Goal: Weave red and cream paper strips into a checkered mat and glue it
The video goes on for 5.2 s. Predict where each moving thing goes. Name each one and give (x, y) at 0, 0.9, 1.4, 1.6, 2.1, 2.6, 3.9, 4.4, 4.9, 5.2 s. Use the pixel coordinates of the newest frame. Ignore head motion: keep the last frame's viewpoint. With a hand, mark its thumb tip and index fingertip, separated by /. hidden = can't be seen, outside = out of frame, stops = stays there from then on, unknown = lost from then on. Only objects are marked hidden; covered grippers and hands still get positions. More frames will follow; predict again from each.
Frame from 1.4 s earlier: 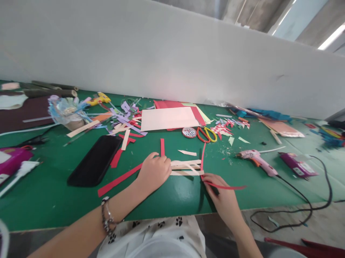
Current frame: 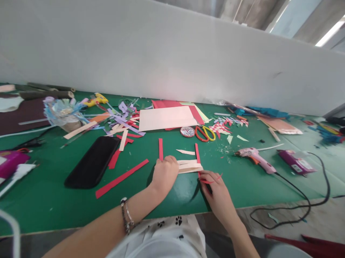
red paper strip: (211, 181) (216, 188) (211, 176) (211, 175) (210, 171) (211, 172) (212, 178) (213, 176) (213, 172) (215, 176)
left hand: (171, 166)/(169, 165) (166, 165)/(169, 167) (169, 165)/(169, 165) (174, 171)/(168, 164) (178, 170)/(174, 163) (177, 166)/(176, 164) (193, 163)/(195, 161) (194, 162)/(197, 162) (193, 163)/(193, 162) (193, 163)/(192, 162)

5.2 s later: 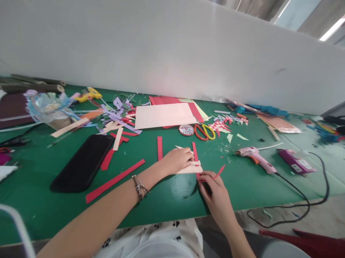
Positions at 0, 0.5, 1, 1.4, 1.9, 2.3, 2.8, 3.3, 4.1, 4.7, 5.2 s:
red paper strip: (215, 177) (215, 175) (217, 180) (216, 177) (217, 180) (217, 179) (216, 188) (199, 170) (192, 155) (201, 157) (204, 158)
left hand: (192, 163)/(191, 162) (192, 163)/(190, 163) (192, 163)/(191, 164) (191, 161)/(190, 165) (186, 161)/(192, 160) (185, 160)/(194, 158) (188, 162)/(195, 158) (192, 164)/(192, 165) (187, 165)/(188, 165) (192, 171)/(187, 170) (193, 167)/(186, 168)
right hand: (203, 183)/(197, 182) (203, 182)/(198, 182) (202, 182)/(197, 181) (202, 182)/(197, 181) (202, 182)/(197, 181) (203, 183)/(197, 182) (202, 182)/(196, 181) (201, 178)/(197, 178) (199, 174)/(200, 178) (200, 174)/(202, 177) (202, 173)/(204, 175)

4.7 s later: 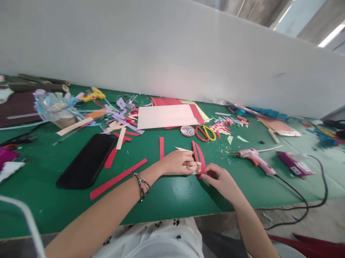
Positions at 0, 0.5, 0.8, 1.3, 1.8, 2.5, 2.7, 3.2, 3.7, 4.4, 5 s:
red paper strip: (202, 158) (205, 159) (206, 159) (204, 157) (201, 156) (200, 158) (200, 157) (203, 159) (206, 158) (194, 155) (193, 154)
left hand: (193, 171)/(188, 170) (194, 167)/(187, 168) (191, 164)/(187, 166) (187, 164)/(190, 166) (188, 164)/(189, 165) (189, 177)/(188, 168) (193, 172)/(190, 168) (189, 163)/(194, 155) (188, 156)/(194, 152) (187, 160)/(191, 156) (189, 161)/(192, 154)
right hand: (201, 174)/(203, 177) (203, 173)/(204, 175) (203, 173)/(205, 176) (201, 172)/(203, 176) (202, 172)/(201, 176) (202, 173)/(201, 176) (201, 174)/(201, 177) (203, 173)/(201, 176) (203, 174)/(199, 178) (197, 173)/(196, 174) (192, 175)/(194, 176)

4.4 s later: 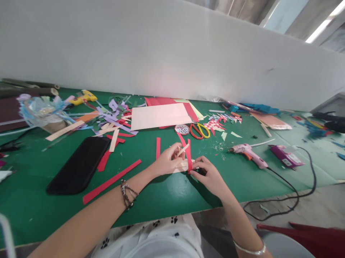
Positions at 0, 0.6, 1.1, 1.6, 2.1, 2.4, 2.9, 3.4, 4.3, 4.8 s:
red paper strip: (188, 153) (187, 153) (189, 155) (205, 159) (210, 163) (208, 161) (199, 157) (198, 156) (185, 157) (184, 157)
partly woven mat of cream and red strips: (178, 166) (178, 166) (178, 165) (178, 167) (178, 166) (178, 167) (177, 166) (177, 166) (177, 165) (171, 165)
left hand: (181, 159)/(185, 154) (183, 159)/(186, 152) (184, 161)/(187, 161) (185, 160)/(185, 163) (184, 160)/(184, 164) (184, 160)/(186, 164) (182, 162)/(186, 163) (184, 165)/(188, 164) (184, 166)/(188, 157) (160, 172)/(161, 151)
right hand: (191, 171)/(190, 172) (187, 173)/(189, 175) (192, 173)/(191, 165) (194, 172)/(191, 174) (194, 175)/(190, 177) (195, 174)/(190, 175) (192, 171)/(187, 172) (189, 167)/(185, 172) (192, 164)/(190, 163) (189, 171)/(188, 151)

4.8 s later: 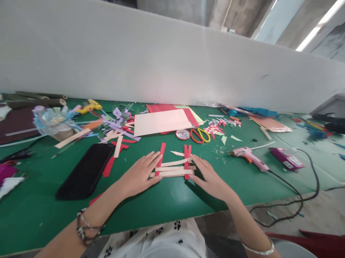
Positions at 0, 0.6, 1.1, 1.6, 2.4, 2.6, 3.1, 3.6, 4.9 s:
left hand: (162, 176)/(163, 156) (167, 179)/(169, 161) (188, 213)/(192, 177) (188, 219)/(195, 182) (160, 171)/(158, 149) (162, 166)/(159, 150) (165, 167)/(167, 152) (184, 185)/(187, 165) (153, 157)/(153, 152)
right hand: (191, 175)/(189, 155) (188, 183)/(186, 163) (188, 189)/(188, 166) (188, 189)/(188, 165) (188, 189)/(188, 166) (186, 189)/(187, 165) (195, 169)/(193, 156) (186, 158)/(187, 163) (185, 159)/(187, 163)

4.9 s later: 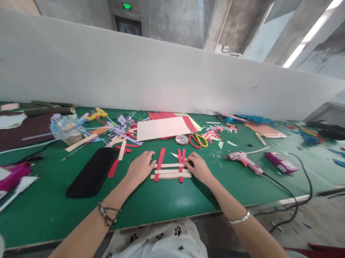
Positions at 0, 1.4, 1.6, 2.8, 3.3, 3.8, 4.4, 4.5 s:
pointed cream paper scrap: (175, 156) (175, 156) (175, 156) (175, 156) (165, 156) (129, 129) hidden hidden
left hand: (155, 160)/(155, 156) (180, 205)/(185, 175) (183, 206)/(187, 176) (181, 206)/(186, 179) stops
right hand: (185, 162)/(186, 166) (185, 163)/(185, 165) (185, 163)/(184, 165) (183, 158)/(177, 156) (169, 157)/(169, 160) (131, 132)/(129, 132) (179, 162)/(171, 158) (179, 162)/(173, 157)

